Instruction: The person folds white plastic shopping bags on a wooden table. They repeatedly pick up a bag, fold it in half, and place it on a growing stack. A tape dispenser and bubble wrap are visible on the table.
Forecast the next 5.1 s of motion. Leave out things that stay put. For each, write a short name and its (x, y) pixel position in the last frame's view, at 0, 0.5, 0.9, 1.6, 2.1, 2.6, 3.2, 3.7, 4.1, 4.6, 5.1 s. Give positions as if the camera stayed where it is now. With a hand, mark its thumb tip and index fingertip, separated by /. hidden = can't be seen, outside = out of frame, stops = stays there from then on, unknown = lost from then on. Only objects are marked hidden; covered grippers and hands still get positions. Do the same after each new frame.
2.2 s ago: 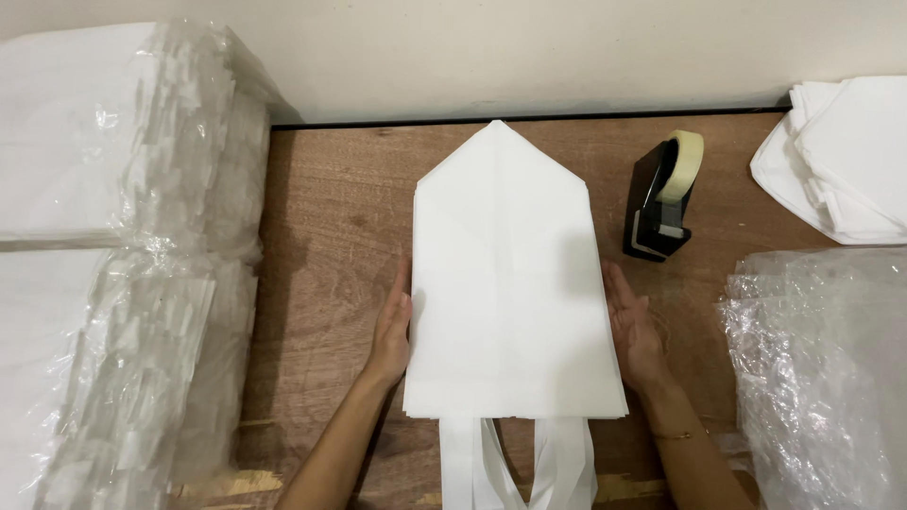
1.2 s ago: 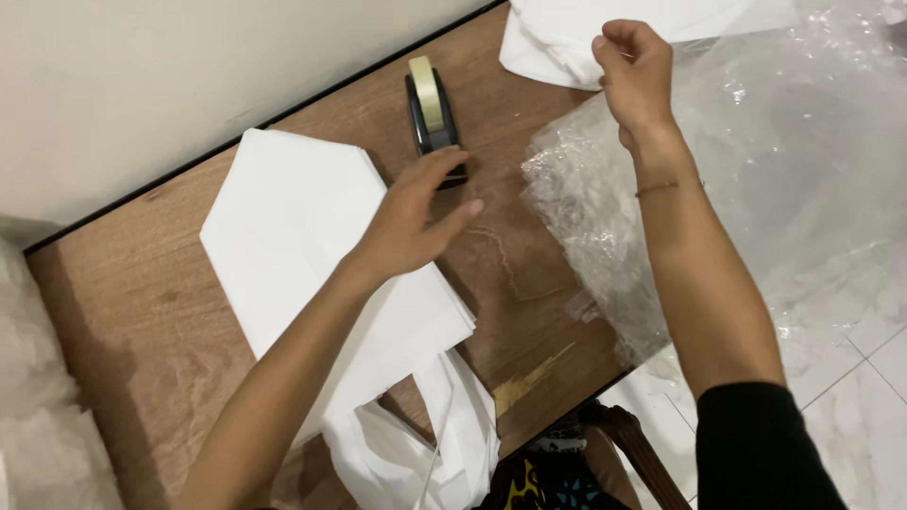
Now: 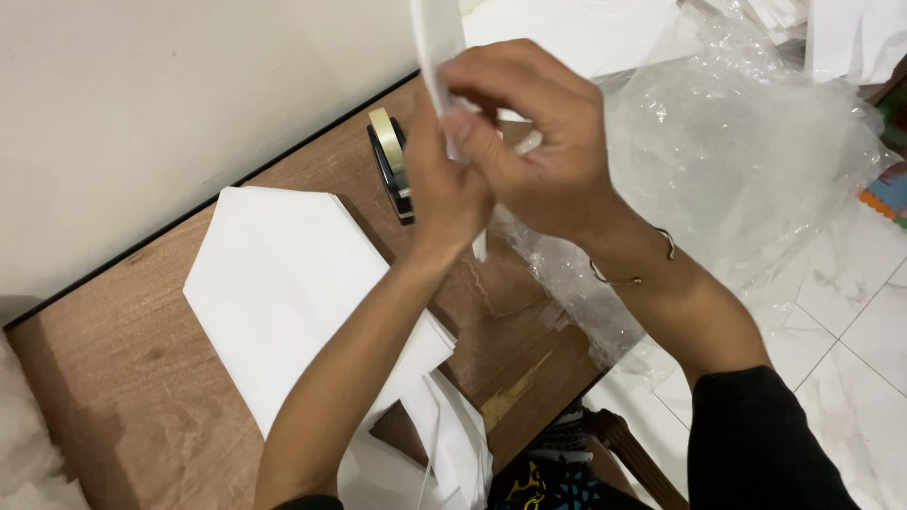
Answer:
white folded tote bag: (446, 78) (286, 253) (317, 337) (329, 312) (312, 323) (312, 323) (312, 323) (312, 323) (312, 323) hidden hidden
white folded tote bag: (581, 28) (581, 28) (581, 28) (581, 28) (581, 28) (581, 28) (574, 39) (512, 98) (402, 202) (293, 321) (326, 316)
left hand: (497, 129)/(457, 62) (75, 203)/(61, 184) (217, 309)/(197, 294) (232, 291)/(176, 274) (328, 260)/(305, 236) (436, 206)/(417, 160) (507, 221)/(507, 182) (429, 123)/(325, 42) unknown
right hand: (459, 109)/(452, 66) (538, 257)/(426, 286) (438, 432)/(441, 352) (447, 406)/(444, 371) (360, 426)/(339, 385) (519, 155)/(517, 123) (592, 104)/(572, 91) unknown

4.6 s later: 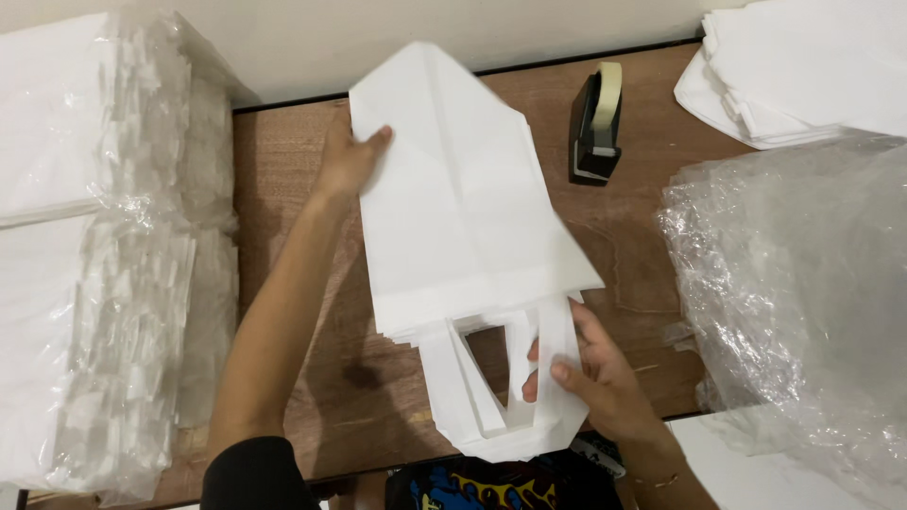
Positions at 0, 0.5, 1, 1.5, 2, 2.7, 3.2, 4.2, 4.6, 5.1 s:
white folded tote bag: (465, 205) (475, 222) (468, 222) (468, 222) (468, 222) (468, 222) (468, 222) hidden hidden hidden
white folded tote bag: (819, 68) (819, 68) (819, 68) (819, 68) (819, 68) (849, 45) (601, 80) (469, 221) (472, 230) (472, 230)
left hand: (389, 127)/(370, 105) (404, 160)/(374, 152) (460, 185)/(444, 156) (648, 180)/(649, 145) (730, 172)/(747, 131) (790, 46)/outside outside (408, 158)/(370, 119) (471, 92)/(445, 59) (441, 108)/(434, 89)
right hand: (551, 368)/(545, 308) (542, 386)/(545, 347) (509, 361)/(515, 324) (726, 168)/(743, 136) (791, 153)/(793, 110) outside (780, 196)/(728, 109) (572, 387)/(575, 360) (470, 141)/(467, 123) (448, 104)/(450, 90)

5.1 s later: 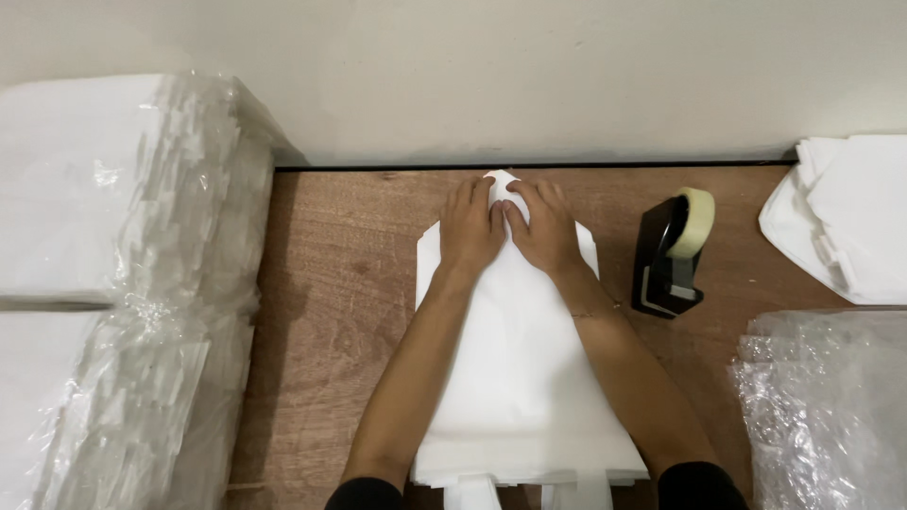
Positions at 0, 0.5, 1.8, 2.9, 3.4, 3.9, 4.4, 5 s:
left hand: (498, 205)/(493, 182) (496, 209)/(488, 175) (495, 221)/(484, 173) (488, 206)/(496, 190) (493, 216)/(485, 173) (492, 217)/(489, 184) (497, 215)/(494, 212) (495, 218)/(493, 193)
right hand: (507, 204)/(510, 188) (518, 202)/(519, 185) (524, 207)/(517, 188) (526, 209)/(519, 204) (522, 205)/(522, 192) (525, 199)/(525, 199) (524, 202)/(526, 198) (526, 209)/(519, 194)

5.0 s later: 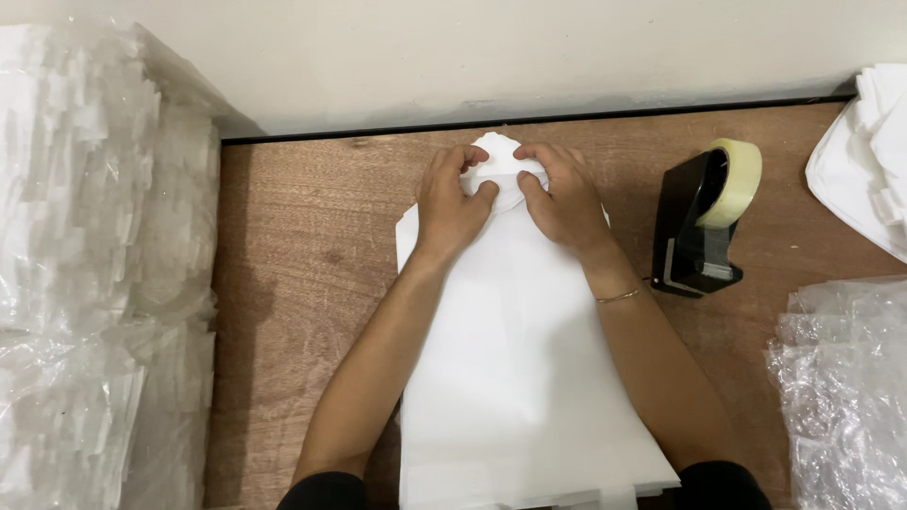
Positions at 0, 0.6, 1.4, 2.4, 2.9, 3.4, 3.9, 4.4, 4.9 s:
left hand: (488, 189)/(484, 159) (485, 187)/(482, 155) (493, 171)/(493, 188) (493, 182)/(491, 182) (496, 179)/(491, 179) (493, 183)/(489, 154) (492, 185)/(484, 152) (492, 185)/(480, 148) (492, 183)/(487, 169)
right hand: (525, 176)/(516, 158) (522, 175)/(518, 155) (520, 167)/(513, 160) (524, 153)/(520, 151) (520, 158)/(524, 155) stops

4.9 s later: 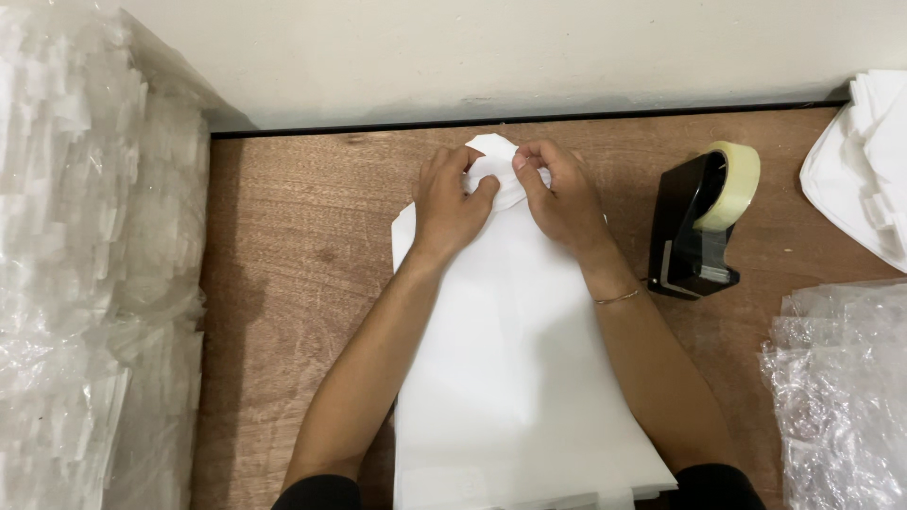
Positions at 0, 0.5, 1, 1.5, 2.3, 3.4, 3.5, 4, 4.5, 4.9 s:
left hand: (489, 182)/(484, 168) (499, 176)/(487, 186) (487, 184)/(480, 143) (490, 175)/(485, 181) (489, 185)/(469, 136) (486, 181)/(486, 166) stops
right hand: (515, 157)/(514, 156) (518, 161)/(516, 158) (518, 170)/(516, 168) stops

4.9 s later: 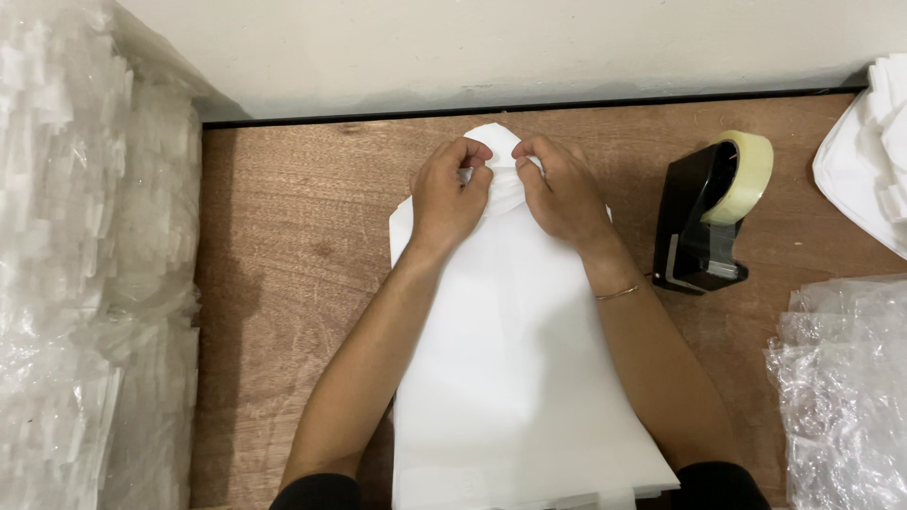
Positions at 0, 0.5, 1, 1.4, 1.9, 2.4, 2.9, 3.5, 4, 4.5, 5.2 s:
left hand: (482, 171)/(489, 157) (483, 171)/(490, 159) (482, 169)/(489, 157) (482, 170)/(489, 156) (480, 172)/(486, 152) (480, 174)/(478, 135) (489, 170)/(486, 180) (486, 176)/(486, 142) (491, 157)/(483, 187) (492, 175)/(469, 125) (497, 167)/(486, 178)
right hand: (521, 162)/(511, 157) (522, 161)/(519, 147) (520, 161)/(520, 156) (521, 159)/(518, 161) (523, 158)/(518, 165) (524, 160)/(518, 166) (522, 148)/(520, 155) (519, 152)/(519, 165) (526, 152)/(523, 173) (524, 157)/(520, 150) (526, 153)/(521, 144)

